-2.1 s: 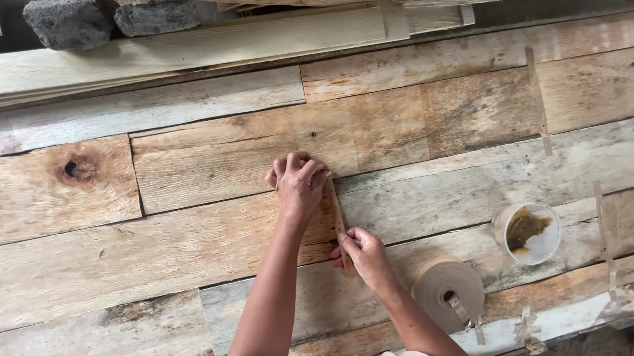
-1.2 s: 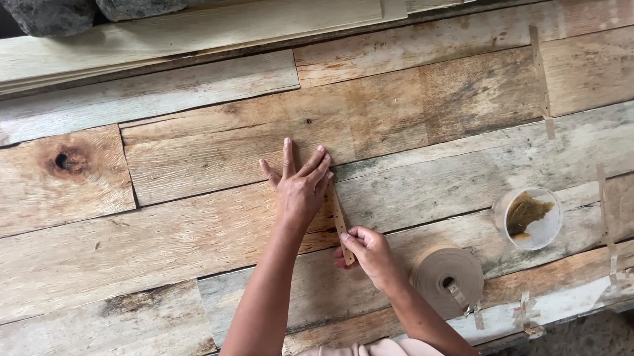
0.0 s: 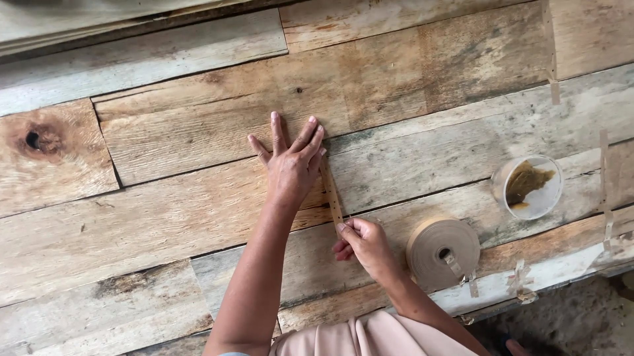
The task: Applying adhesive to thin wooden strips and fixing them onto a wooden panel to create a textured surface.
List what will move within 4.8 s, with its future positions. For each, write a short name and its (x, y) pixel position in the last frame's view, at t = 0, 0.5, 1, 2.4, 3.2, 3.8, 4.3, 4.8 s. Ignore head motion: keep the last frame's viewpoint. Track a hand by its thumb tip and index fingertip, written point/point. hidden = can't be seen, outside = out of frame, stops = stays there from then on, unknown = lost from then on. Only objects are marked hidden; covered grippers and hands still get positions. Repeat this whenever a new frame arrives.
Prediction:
short strip of brown paper tape: (332, 193) (334, 191) (338, 184) (336, 185) (322, 145) (340, 191) stops
left hand: (323, 153)/(323, 130) (327, 157)/(326, 130) (316, 146)/(310, 105) (327, 150)/(320, 125) (299, 182)/(285, 157) (301, 169)/(284, 144) (312, 180)/(296, 150) (317, 188)/(301, 146)
right hand: (339, 226)/(338, 236) (341, 226)/(345, 243) (330, 154)/(359, 112) (334, 190)/(350, 135) (318, 159)/(324, 132) (314, 117)/(326, 81) (301, 111)/(306, 78) (310, 87)/(323, 53)

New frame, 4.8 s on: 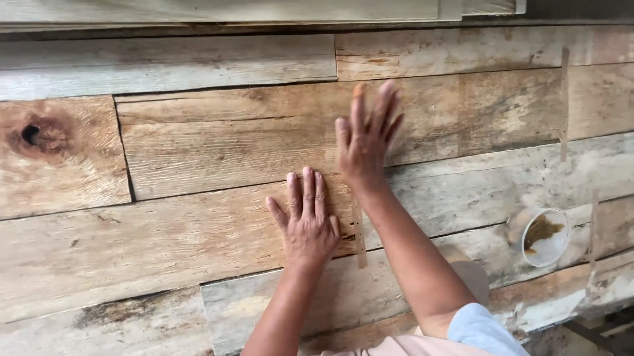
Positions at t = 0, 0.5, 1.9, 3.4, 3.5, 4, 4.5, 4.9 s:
roll of brown paper tape: (472, 280) (472, 280) (472, 280) (444, 285) (449, 295) outside (385, 313) outside
left hand: (329, 218)/(319, 174) (337, 213)/(322, 172) (323, 186)/(312, 158) (407, 271)/(402, 246) (419, 281)/(410, 251) (424, 309)/(404, 280) (344, 293)/(331, 258) outside/(274, 295)
right hand: (339, 115)/(361, 83) (351, 83)/(369, 50) (341, 154)/(354, 129) (439, 263)/(448, 230) (441, 265)/(454, 229) (433, 311)/(425, 297) (410, 308)/(410, 305) (465, 248)/(474, 234)

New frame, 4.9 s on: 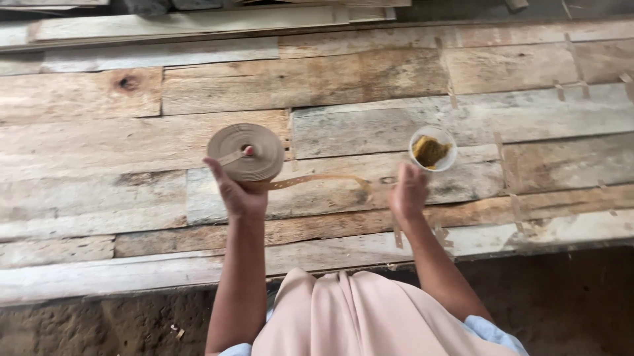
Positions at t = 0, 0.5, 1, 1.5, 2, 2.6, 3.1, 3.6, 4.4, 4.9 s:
roll of brown paper tape: (246, 153) (270, 145) (257, 137) (269, 139) (286, 141) (303, 165) (313, 180) stops
long strip of brown paper tape: (322, 178) (296, 189) (344, 164) (399, 177) (385, 177) (382, 175) (377, 150) (390, 163) (381, 184) (360, 186)
left hand: (201, 162)/(225, 149) (235, 150)/(258, 134) (221, 143)/(241, 129) (227, 147)/(253, 128) (252, 136)/(272, 127) (302, 146)/(290, 126) (413, 212)/(408, 157) (383, 174)/(383, 186) (375, 188)/(370, 204) (322, 100)/(337, 119)
right hand: (396, 185)/(398, 171) (302, 192)/(309, 178) (380, 170)/(373, 151) (346, 182)/(346, 178) (324, 176)/(319, 180) (401, 163)/(395, 166) (446, 126)/(438, 125) (419, 148)/(418, 144) (397, 167)/(388, 167) (417, 123)/(419, 120)

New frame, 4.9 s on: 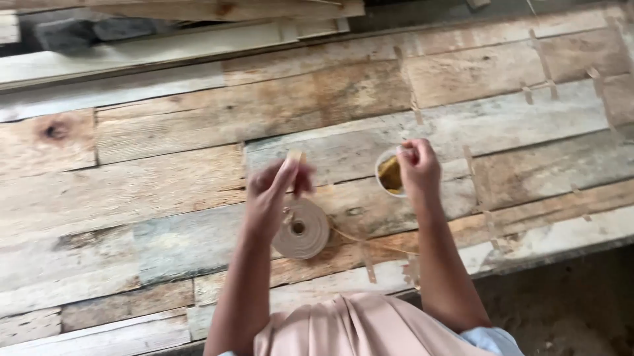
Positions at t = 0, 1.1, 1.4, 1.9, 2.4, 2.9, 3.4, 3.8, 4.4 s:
long strip of brown paper tape: (347, 235) (282, 137) (265, 158) (275, 141) (275, 137) (279, 147) (277, 163) (256, 113) (242, 143)
left hand: (292, 161)/(311, 176) (294, 205)/(304, 178) (254, 119)/(243, 97) (263, 112)/(241, 85) (250, 107)/(249, 83) (259, 111)/(253, 93) (262, 127)/(262, 102) (260, 108)/(263, 94) (243, 116)/(246, 117)
right hand: (401, 152)/(404, 147) (256, 60)/(255, 63) (267, 76)/(267, 81) (262, 86)/(263, 93) (263, 92)/(263, 98) (266, 102)/(268, 111) (261, 100)/(264, 104) (259, 60)/(257, 59) (269, 78)/(270, 73)

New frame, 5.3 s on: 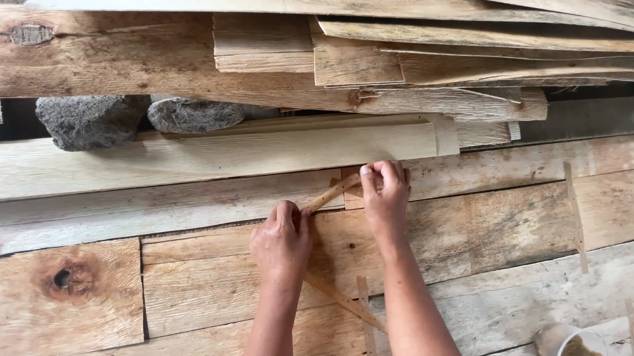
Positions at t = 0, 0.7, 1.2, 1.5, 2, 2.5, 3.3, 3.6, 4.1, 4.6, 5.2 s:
long strip of brown paper tape: (332, 292) (335, 294) (340, 296) (345, 298) (348, 301) (359, 320) (327, 294) (363, 300) (367, 307) (353, 272) (355, 283)
left hand: (307, 212)/(293, 219) (307, 218)/(295, 223) (310, 218)/(299, 223) (310, 217)/(299, 222) (311, 220)/(308, 231) (341, 245)/(332, 224) (314, 223)/(307, 188) (341, 243)/(317, 204) (299, 215)/(321, 190) (312, 220)/(333, 185) (327, 240)/(333, 190)
right hand: (362, 168)/(366, 174) (353, 186)/(368, 177) (350, 203)/(356, 175) (336, 218)/(334, 191) (336, 220)/(331, 193) (334, 224)/(331, 194) (389, 211)/(376, 212) (357, 236)/(351, 232) (334, 207)/(332, 212) (334, 207)/(330, 208) (335, 228)/(332, 236)

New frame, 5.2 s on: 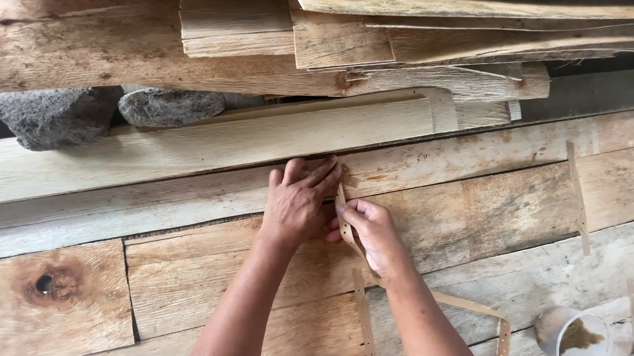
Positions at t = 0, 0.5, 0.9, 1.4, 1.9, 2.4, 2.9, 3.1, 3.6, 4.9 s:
clear plastic cup with yellow-brown sponge: (576, 332) (576, 332) (576, 332) (576, 332) (576, 332) (576, 332) (576, 332) (576, 332) (576, 332) (456, 294)
long strip of brown paper tape: (365, 262) (456, 304) (471, 303) (464, 269) (453, 245) (448, 241) (446, 233) (449, 243) outside outside
left hand: (335, 218)/(339, 166) (334, 200)/(334, 168) (338, 211)/(332, 168) (332, 209)/(327, 155) (335, 203)/(314, 145) (332, 203)/(315, 145) (330, 185)/(324, 134) (331, 190)/(324, 133) (407, 352)/(399, 290) outside
right hand: (342, 206)/(339, 214) (338, 219)/(337, 230) (337, 224)/(333, 233) (338, 187)/(373, 168) (318, 159)/(374, 140) (319, 166)/(367, 139) (333, 189)/(361, 159) (331, 193)/(359, 163) outside/(384, 350) (473, 304)/(483, 289)

